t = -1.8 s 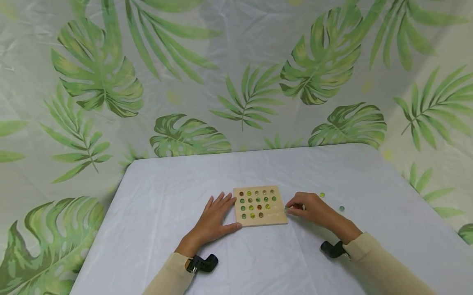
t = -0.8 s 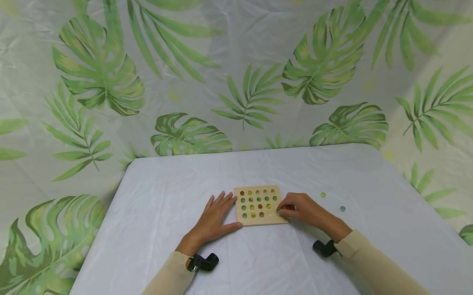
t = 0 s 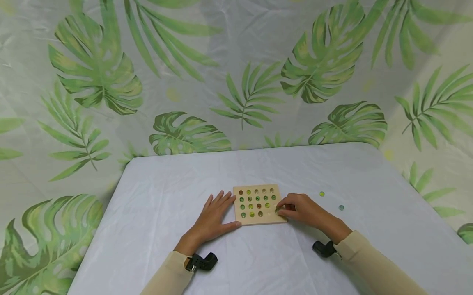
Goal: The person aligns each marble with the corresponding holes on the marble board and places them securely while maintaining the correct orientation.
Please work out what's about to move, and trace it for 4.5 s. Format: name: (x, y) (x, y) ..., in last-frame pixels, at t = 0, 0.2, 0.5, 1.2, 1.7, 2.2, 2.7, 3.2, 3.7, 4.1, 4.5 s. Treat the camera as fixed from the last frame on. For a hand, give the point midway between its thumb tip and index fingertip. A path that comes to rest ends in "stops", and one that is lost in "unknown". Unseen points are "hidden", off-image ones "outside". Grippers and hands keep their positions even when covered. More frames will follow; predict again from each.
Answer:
right hand: (280, 211) (280, 211) (280, 211) (280, 210) (287, 203) (297, 197) (314, 195) (329, 197) (337, 200) (342, 205) (344, 207)

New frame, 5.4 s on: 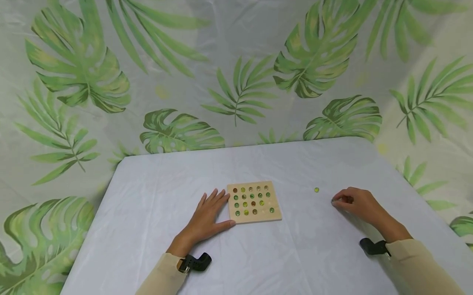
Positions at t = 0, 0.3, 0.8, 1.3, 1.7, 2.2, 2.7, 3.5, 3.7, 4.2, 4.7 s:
pale blue glass marble: (333, 202) (328, 199) (315, 194) (297, 191) (285, 193) (275, 196) (271, 198) (269, 202) stops
right hand: (336, 202) (331, 200) (318, 196) (299, 192) (287, 193) (278, 196) (274, 199) stops

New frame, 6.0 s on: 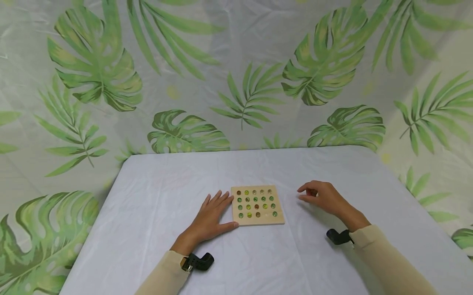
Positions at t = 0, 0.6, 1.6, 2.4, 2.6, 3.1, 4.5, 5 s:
yellow glass marble: hidden hidden (319, 194) (319, 195) (319, 195) (317, 194) (285, 197) (277, 199)
right hand: (301, 195) (310, 193) (321, 195) (321, 195) (322, 195) (320, 194) (289, 197) (280, 200)

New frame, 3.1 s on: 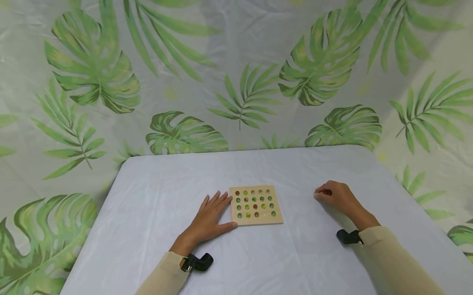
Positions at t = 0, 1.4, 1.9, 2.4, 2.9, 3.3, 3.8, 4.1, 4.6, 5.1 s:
yellow glass marble: (315, 193) (283, 197) (275, 199) (267, 205) (265, 210) stops
right hand: (318, 194) (287, 196) (278, 200) (270, 206) (268, 210) (267, 211) (267, 212) (267, 212) (266, 212) (269, 209)

